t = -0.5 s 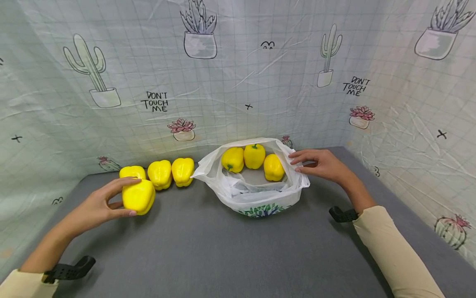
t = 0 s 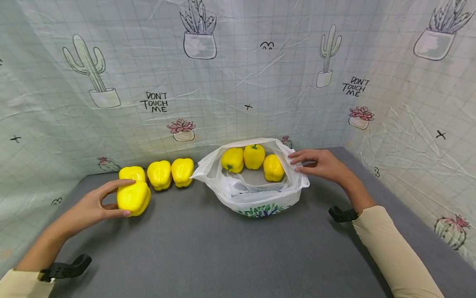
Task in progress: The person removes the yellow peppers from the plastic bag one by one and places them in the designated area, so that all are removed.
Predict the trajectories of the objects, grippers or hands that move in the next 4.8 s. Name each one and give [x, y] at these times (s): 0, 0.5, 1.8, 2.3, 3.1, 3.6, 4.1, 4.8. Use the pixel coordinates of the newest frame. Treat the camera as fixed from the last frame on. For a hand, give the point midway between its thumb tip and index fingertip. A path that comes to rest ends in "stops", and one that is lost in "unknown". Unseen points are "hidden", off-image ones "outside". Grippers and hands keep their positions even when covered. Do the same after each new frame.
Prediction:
yellow bell pepper: [134, 199] [127, 206] [129, 201] stops
left hand: [131, 196] [123, 204] [126, 202] [124, 190] [154, 178] [178, 175] [202, 167] [235, 158]

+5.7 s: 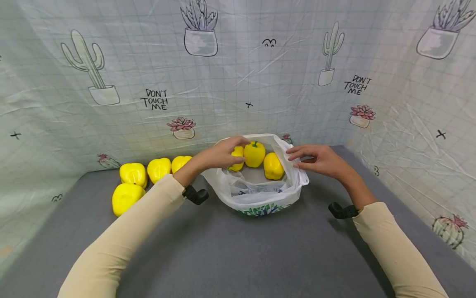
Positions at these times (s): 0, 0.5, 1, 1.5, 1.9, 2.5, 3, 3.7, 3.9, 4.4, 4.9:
yellow bell pepper: [254, 154] [254, 154] [256, 155] [256, 158] [258, 159] [260, 157] [258, 154] [256, 153] [253, 153] [245, 155] [241, 161]
left hand: [246, 151] [252, 150] [255, 153] [253, 161] [255, 164] [263, 157] [265, 157] [256, 149] [254, 149] [245, 150] [241, 157]

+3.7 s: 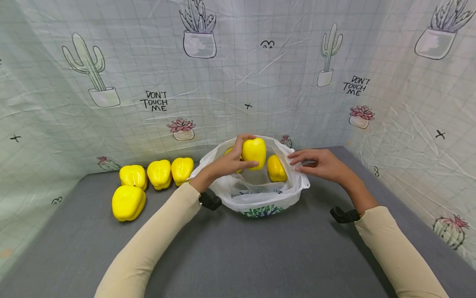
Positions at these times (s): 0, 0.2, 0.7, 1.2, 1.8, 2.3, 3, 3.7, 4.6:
yellow bell pepper: [254, 154] [252, 153] [244, 156] [240, 162] [235, 164] [229, 164] [217, 165] [193, 171] [176, 169]
left hand: [255, 150] [253, 150] [244, 151] [240, 158] [235, 160] [228, 161] [216, 161] [192, 166] [175, 168]

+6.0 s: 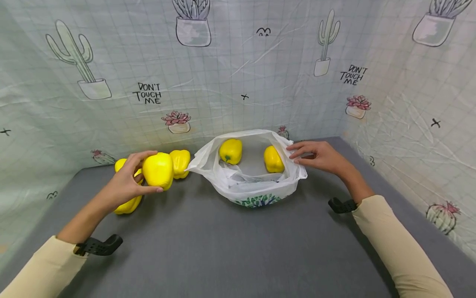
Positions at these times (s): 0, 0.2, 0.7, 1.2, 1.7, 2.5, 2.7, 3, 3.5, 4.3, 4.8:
yellow bell pepper: [158, 171] [156, 176] [151, 181] [151, 185] stops
left hand: [158, 171] [155, 175] [150, 181] [148, 185] [148, 188] [148, 190] [148, 191] [149, 191] [148, 191] [170, 180] [207, 158]

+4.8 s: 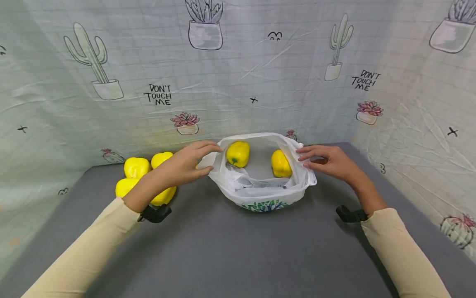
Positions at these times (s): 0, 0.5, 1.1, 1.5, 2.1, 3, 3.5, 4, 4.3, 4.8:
yellow bell pepper: [281, 164] [281, 164] [281, 164] [281, 164] [281, 166] [271, 167] [272, 166] [269, 161] [265, 158] [257, 157]
left hand: [215, 161] [250, 161] [269, 157] [276, 154] [276, 159] [274, 161] [277, 167] [274, 162] [272, 159] [264, 159]

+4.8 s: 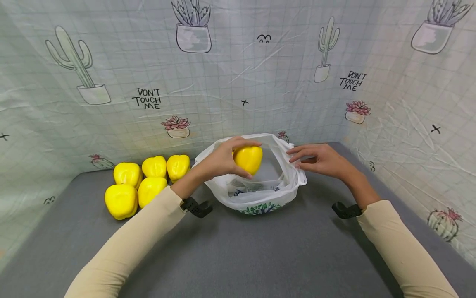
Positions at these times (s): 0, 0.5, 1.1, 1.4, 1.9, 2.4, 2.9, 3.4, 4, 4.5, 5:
yellow bell pepper: [248, 160] [242, 161] [235, 160] [226, 160] [213, 162] [195, 165] [181, 171] [176, 173] [173, 184] [174, 193] [178, 190]
left hand: [255, 161] [249, 162] [242, 160] [234, 160] [221, 161] [202, 163] [191, 170] [185, 171] [179, 180] [179, 193] [183, 192]

